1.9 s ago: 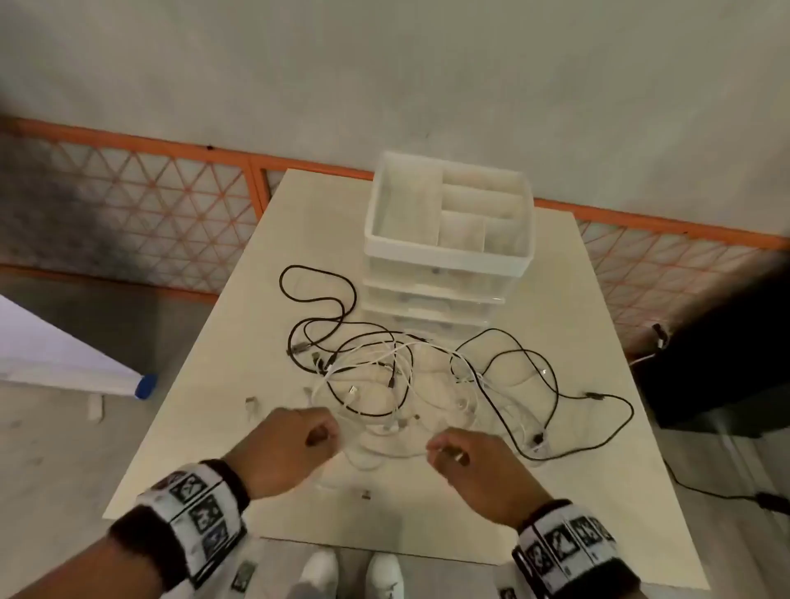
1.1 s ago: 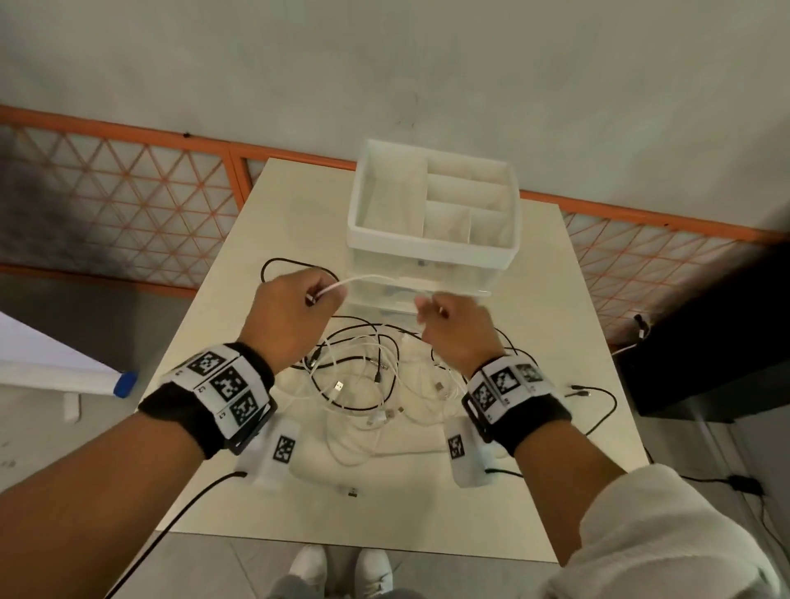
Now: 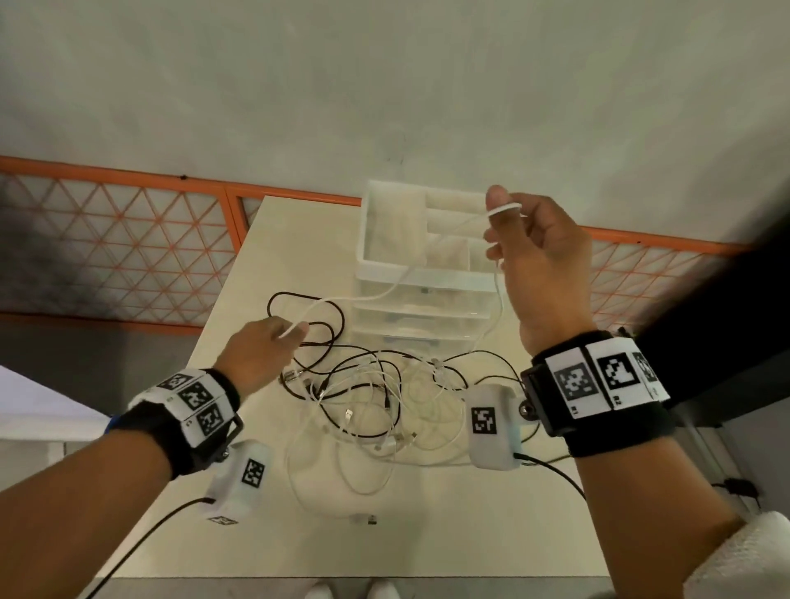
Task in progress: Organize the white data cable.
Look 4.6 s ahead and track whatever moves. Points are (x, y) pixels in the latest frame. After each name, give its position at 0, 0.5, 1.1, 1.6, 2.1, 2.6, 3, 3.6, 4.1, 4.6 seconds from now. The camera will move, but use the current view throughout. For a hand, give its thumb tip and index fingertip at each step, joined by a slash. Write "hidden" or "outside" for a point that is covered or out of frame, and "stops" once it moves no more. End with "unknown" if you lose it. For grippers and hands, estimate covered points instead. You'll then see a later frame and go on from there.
white data cables: (389, 291) (383, 400) (415, 395) (409, 405) (402, 365) (451, 323) (437, 368) (463, 350) (455, 350) (455, 342)
left hand: (313, 321)/(304, 349) (304, 339)/(305, 361) (398, 338)/(372, 375) (345, 369)/(346, 399) (350, 327)/(368, 345) (423, 280)/(437, 298) (379, 315)/(389, 334) (410, 280)/(424, 303) (382, 277)/(396, 296) (422, 338)/(440, 354)
right hand: (493, 182)/(490, 201) (527, 236)/(517, 233) (474, 341)/(469, 301) (486, 353)/(492, 317) (447, 378)/(452, 399) (479, 293)/(470, 299) (634, 243)/(640, 233) (542, 269)/(525, 291) (530, 292)/(531, 313) (563, 266)/(555, 299)

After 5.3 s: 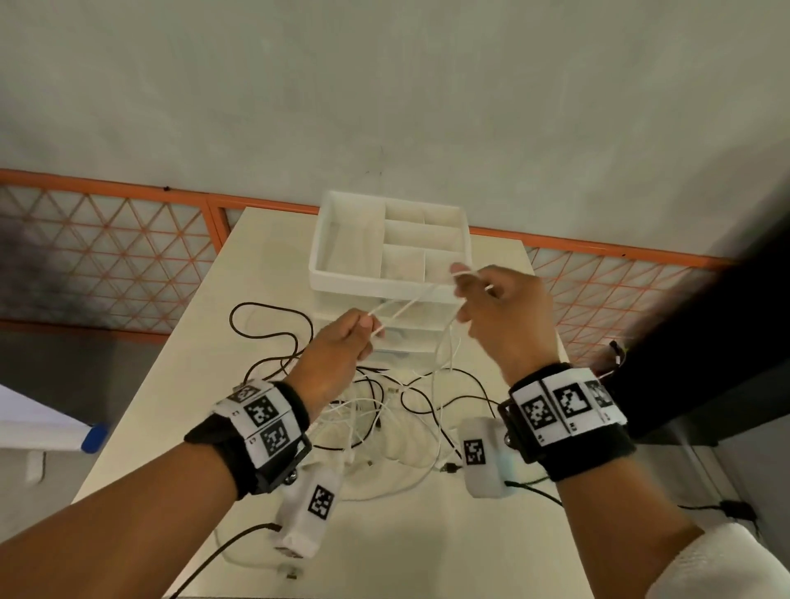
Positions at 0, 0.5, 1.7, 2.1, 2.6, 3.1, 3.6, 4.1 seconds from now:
white data cables: (407, 333) (399, 354) (334, 401) (319, 373) (345, 335) (391, 309) (367, 314) (374, 330)
left hand: (366, 318)/(383, 338) (311, 356)/(322, 380) (263, 386)/(278, 394) (259, 340)/(264, 364) (326, 318)/(334, 341) (336, 271)/(311, 307) (239, 241)/(240, 279) (294, 327)/(297, 348)
right hand: (459, 264)/(452, 287) (521, 250)/(499, 242) (401, 426)/(397, 419) (366, 390)/(361, 398) (369, 322)/(363, 337) (441, 371)/(429, 383) (471, 355)/(467, 368) (515, 221)/(507, 223)

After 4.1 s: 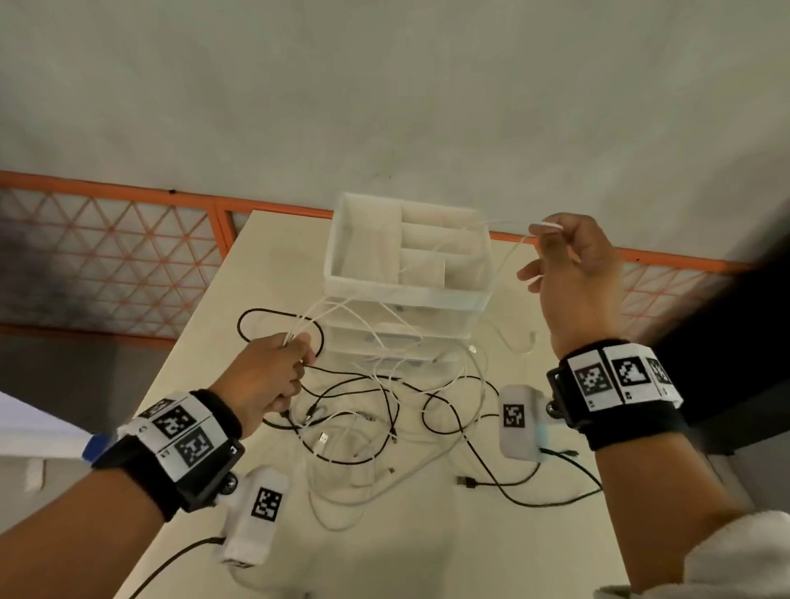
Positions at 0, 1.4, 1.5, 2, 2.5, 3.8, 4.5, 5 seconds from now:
white data cables: (395, 340) (418, 338) (419, 352) (369, 367) (341, 358) (405, 314) (394, 347) (430, 342)
left hand: (308, 335)/(312, 358) (378, 301)/(364, 362) (372, 359)/(339, 404) (304, 374)/(283, 412) (280, 368)/(297, 389) (327, 244)/(324, 290) (377, 255)/(394, 288) (353, 361)/(356, 378)
right hand: (548, 224)/(539, 226) (466, 374)/(470, 386) (494, 343)/(486, 347) (420, 420)/(424, 411) (353, 401)/(343, 411) (498, 390)/(491, 398) (441, 290)/(428, 290) (583, 202)/(577, 198)

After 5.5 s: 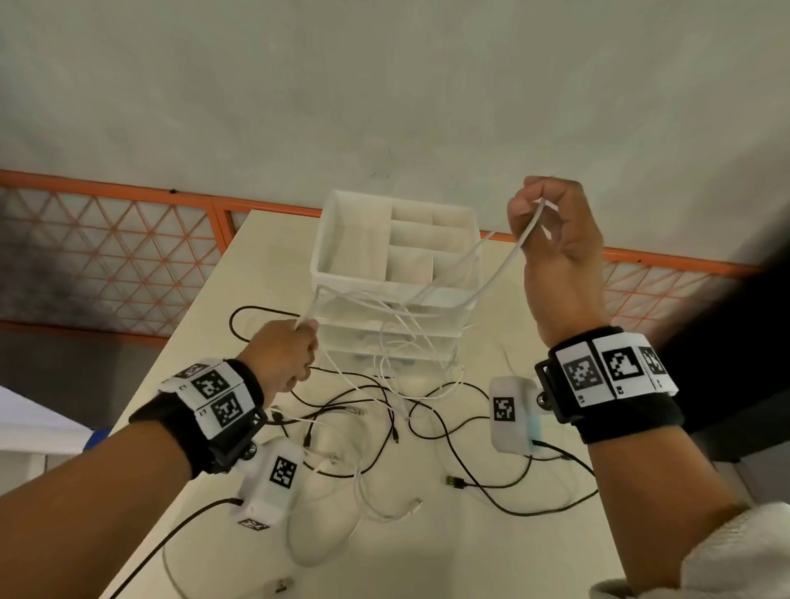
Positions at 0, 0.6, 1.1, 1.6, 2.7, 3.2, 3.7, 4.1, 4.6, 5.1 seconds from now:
white data cables: (401, 321) (397, 322) (383, 321) (383, 336) (389, 309) (403, 267) (382, 344) (347, 408) (334, 420) (356, 367)
left hand: (312, 325)/(315, 341) (300, 308)/(311, 330) (257, 308)/(271, 323) (269, 316)/(274, 326) (352, 298)/(351, 322) (297, 243)/(285, 293) (305, 347)/(310, 365) (285, 419)/(284, 430) (264, 432)/(260, 460) (334, 350)/(349, 386)
right hand: (515, 207)/(519, 198) (565, 258)/(541, 257) (587, 228)/(560, 232) (526, 245)/(529, 238) (397, 323)/(424, 235) (512, 276)/(506, 291) (486, 378)/(486, 340) (281, 558)/(288, 529) (309, 511)/(314, 514) (311, 456)/(313, 458)

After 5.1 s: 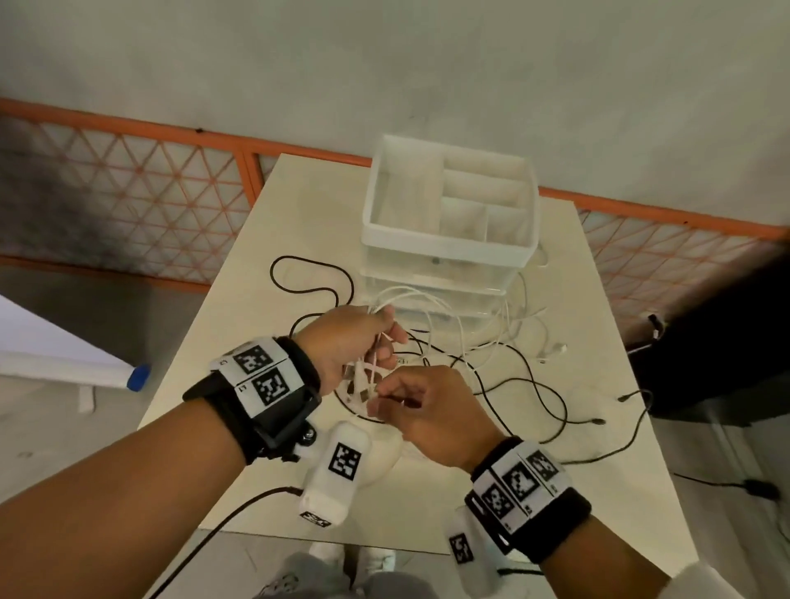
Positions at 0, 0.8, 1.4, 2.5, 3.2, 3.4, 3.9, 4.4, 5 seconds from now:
white data cables: (413, 321) (418, 242) (454, 255) (398, 349) (412, 302) (405, 298) (439, 320) (445, 299) (438, 309)
left hand: (391, 303)/(404, 339) (360, 194)/(361, 223) (367, 231)/(354, 266) (350, 336)/(350, 351) (390, 279)/(381, 294) (355, 255)/(358, 275) (434, 282)/(443, 304) (365, 291)/(362, 312) (365, 298)/(362, 320)
right hand: (371, 402)/(373, 404) (469, 298)/(481, 324) (593, 220)/(578, 220) (414, 393)/(414, 399) (457, 318)/(461, 327) (483, 335)/(492, 368) (470, 246)/(462, 275) (596, 245)/(578, 262) (567, 248)/(574, 241)

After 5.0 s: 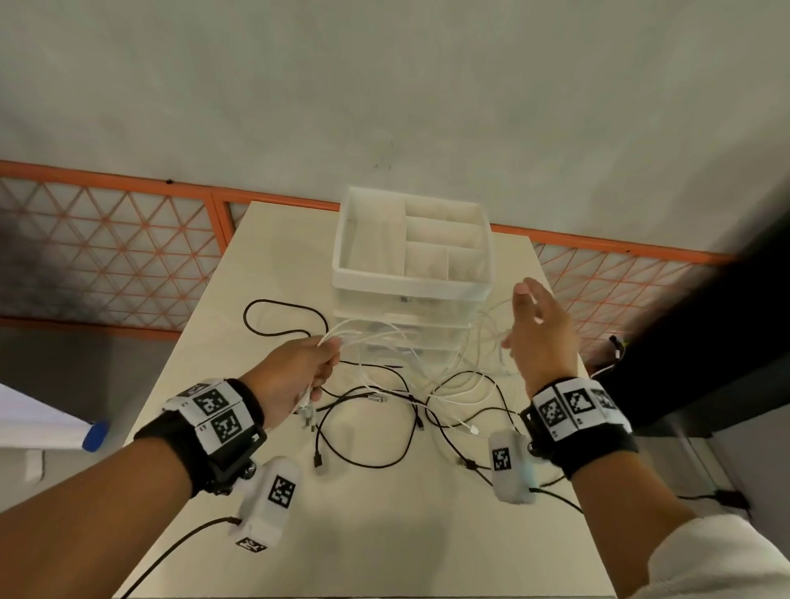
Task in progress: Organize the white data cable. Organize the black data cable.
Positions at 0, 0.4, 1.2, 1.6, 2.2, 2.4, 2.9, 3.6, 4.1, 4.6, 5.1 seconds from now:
white data cables: (407, 346) (404, 321) (415, 331) (407, 339) (415, 356) (412, 342) (409, 354) (389, 357) (404, 350) (410, 325) (418, 326)
black data cable: (475, 414) (475, 414) (475, 414) (475, 414) (475, 414) (475, 414) (519, 434) (484, 405) (442, 319) (524, 245) (553, 188)
left hand: (338, 339)/(335, 361) (395, 310)/(405, 331) (367, 324)/(379, 344) (360, 287)/(345, 321) (349, 326)/(349, 344) (349, 297)/(347, 322) (332, 315)/(334, 336) (345, 319)/(346, 335) (409, 305)/(402, 322) (347, 268)/(338, 296) (358, 281)/(358, 305)
right hand: (518, 284)/(525, 277) (413, 332)/(415, 303) (505, 273)/(513, 278) (533, 294)/(529, 310) (512, 387)/(504, 366) (486, 464)/(478, 455) (481, 461)/(475, 452) (491, 316)/(472, 311) (417, 329)/(425, 319) (545, 255)/(542, 273) (602, 208)/(586, 206)

